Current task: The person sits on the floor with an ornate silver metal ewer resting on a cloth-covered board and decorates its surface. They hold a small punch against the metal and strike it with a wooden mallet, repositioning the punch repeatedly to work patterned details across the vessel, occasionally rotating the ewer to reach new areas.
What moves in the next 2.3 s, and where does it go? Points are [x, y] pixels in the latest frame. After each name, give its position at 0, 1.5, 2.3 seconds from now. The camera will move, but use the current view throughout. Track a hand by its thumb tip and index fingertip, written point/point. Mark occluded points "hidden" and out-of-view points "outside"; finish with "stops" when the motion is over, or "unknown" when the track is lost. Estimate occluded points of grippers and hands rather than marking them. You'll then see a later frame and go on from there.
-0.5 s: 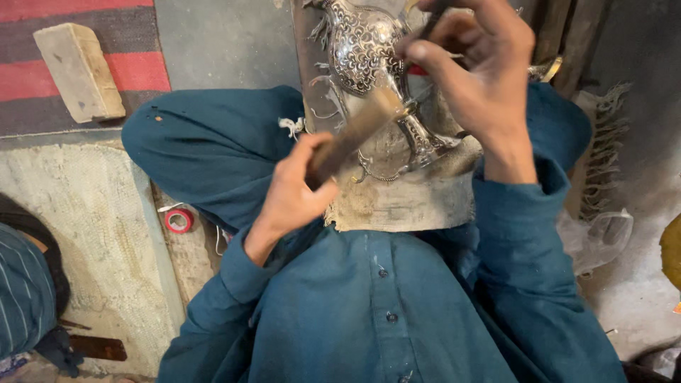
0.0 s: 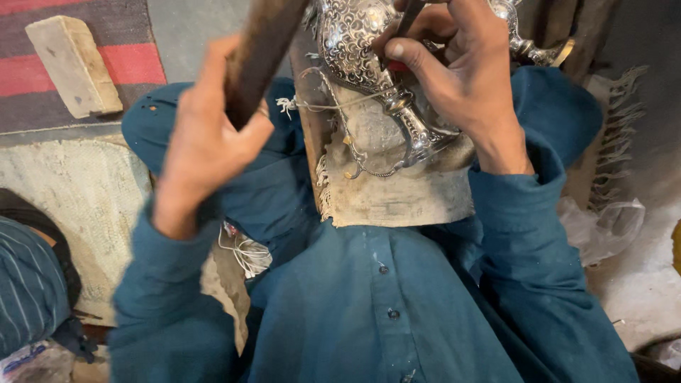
wooden mallet stick: [268, 37] outside outside
left hand: [263, 103]/[242, 45] [209, 27]/outside outside

